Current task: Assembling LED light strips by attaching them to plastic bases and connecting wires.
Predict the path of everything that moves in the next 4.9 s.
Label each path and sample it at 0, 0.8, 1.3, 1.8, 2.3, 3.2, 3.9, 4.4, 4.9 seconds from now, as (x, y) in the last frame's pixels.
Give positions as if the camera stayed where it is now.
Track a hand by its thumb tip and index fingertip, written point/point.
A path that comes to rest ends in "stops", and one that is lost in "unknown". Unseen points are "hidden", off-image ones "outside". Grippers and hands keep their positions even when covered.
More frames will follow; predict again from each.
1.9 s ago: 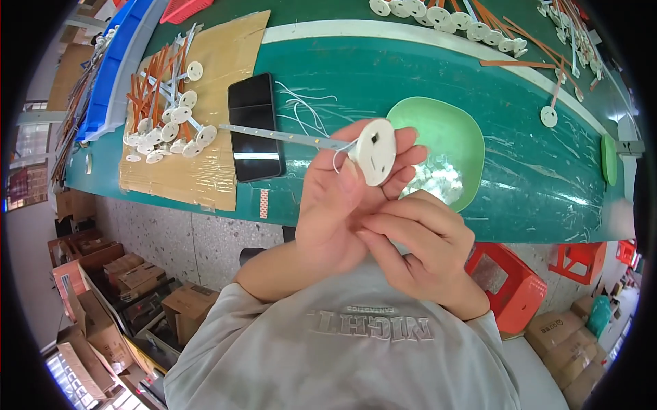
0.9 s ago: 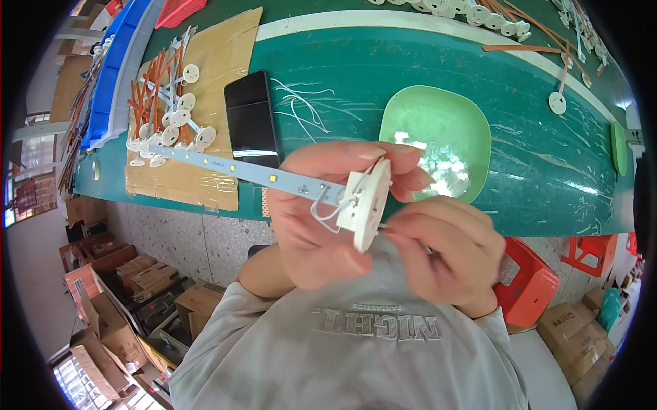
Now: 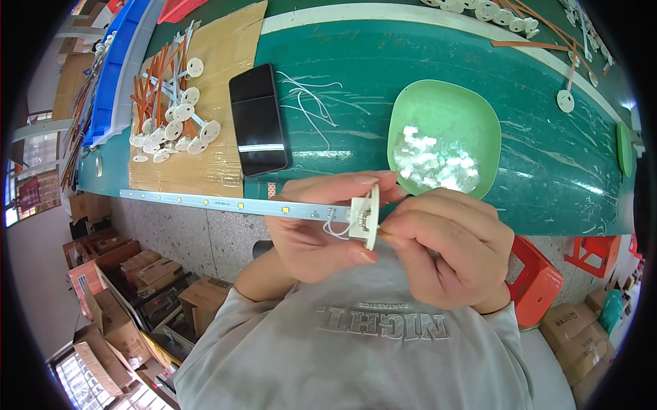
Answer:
LED strip with round white base: (257, 207) (245, 138) (155, 90) (159, 79) hidden hidden hidden hidden hidden
LED strip with round white base: hidden hidden hidden outside (461, 95) (392, 112) (311, 79) (305, 62) (298, 55)
left hand: (364, 285)/(365, 178) (368, 248)/(374, 187) (138, 132)/(131, 135) (126, 122)/(118, 126) (432, 169)/(461, 151) (380, 231)/(392, 198) (345, 207)/(351, 174) (350, 193)/(353, 163) (351, 192)/(356, 158)
right hand: (394, 231)/(398, 223) (372, 233)/(368, 222) (494, 79)/(495, 69) (448, 2)/outside (468, 187)/(485, 163) (420, 219)/(421, 211) (463, 135)/(453, 130) (463, 140)/(453, 129) (458, 166)/(450, 158)

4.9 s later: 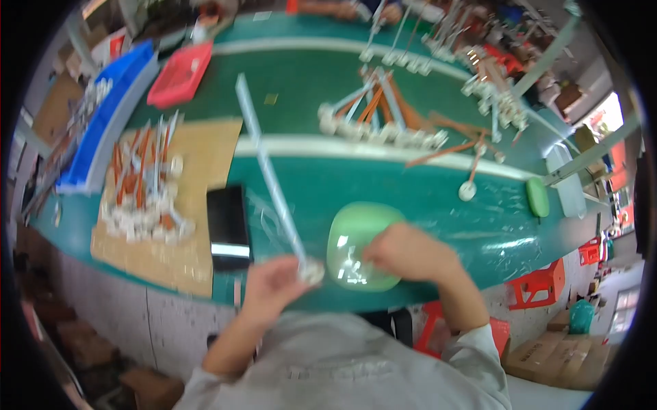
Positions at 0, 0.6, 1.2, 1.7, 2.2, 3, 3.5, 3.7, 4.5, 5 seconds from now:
LED strip with round white base: (271, 181) (283, 193) (285, 181) (324, 185) (358, 186) (382, 214) (310, 221) (320, 238) (279, 247) (275, 260)
left hand: (305, 285)/(307, 261) (304, 279)/(309, 254) (315, 273)/(314, 260) (345, 238)/(346, 219) (360, 234)/(374, 212) (330, 290)/(390, 239) (360, 274)/(349, 219) (375, 290)/(369, 225) (340, 310)/(341, 257) (340, 330)/(349, 285)
right hand: (381, 261)/(374, 256) (391, 252)/(389, 248) (380, 256)/(376, 251) (377, 253)/(378, 250) (376, 258)/(379, 253) (378, 281)/(388, 273) (404, 282)/(411, 279) (391, 273)/(401, 270) (370, 292)/(371, 291) (361, 320)/(363, 317)

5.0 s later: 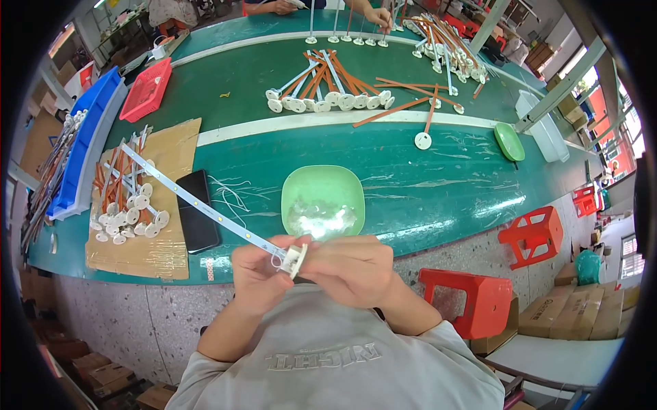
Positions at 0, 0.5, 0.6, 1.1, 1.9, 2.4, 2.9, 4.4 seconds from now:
LED strip with round white base: (214, 214) (183, 165) (105, 164) (105, 183) hidden hidden hidden hidden
LED strip with round white base: hidden hidden hidden hidden (304, 84) (276, 180) (281, 178) (251, 173)
left hand: (286, 280)/(288, 233) (239, 242)/(228, 200) (160, 225)/(146, 199) (104, 221)/(96, 209) (239, 219)/(242, 210) (304, 252)/(316, 203) (297, 240)/(312, 198) (296, 238)/(294, 198)
right hand: (307, 268)/(302, 261) (334, 260)/(333, 248) (352, 237)/(347, 231) (354, 151)/(355, 145) (341, 134)/(338, 125) (320, 241)/(323, 228) (317, 230)/(318, 222) (340, 214)/(333, 209)

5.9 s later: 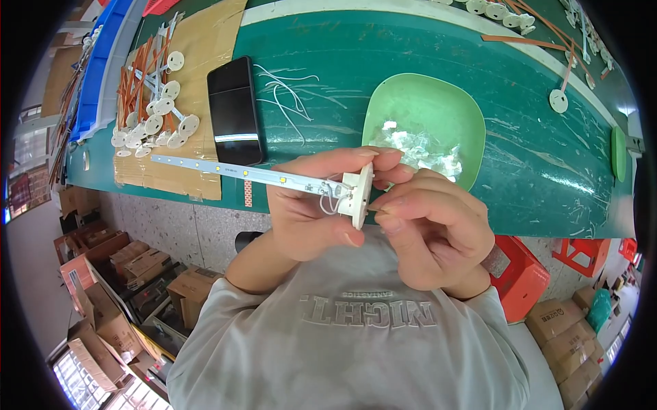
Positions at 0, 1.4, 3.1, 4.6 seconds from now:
LED strip with round white base: (265, 176) (243, 176) (114, 91) (97, 121)
left hand: (339, 270)/(359, 149) (353, 259)/(363, 151) (104, 124)/(104, 132) (399, 233)/(437, 183)
right hand: (380, 212)/(390, 201) (371, 210)/(376, 198) (489, 90)/(492, 89) (430, 221)/(447, 212)

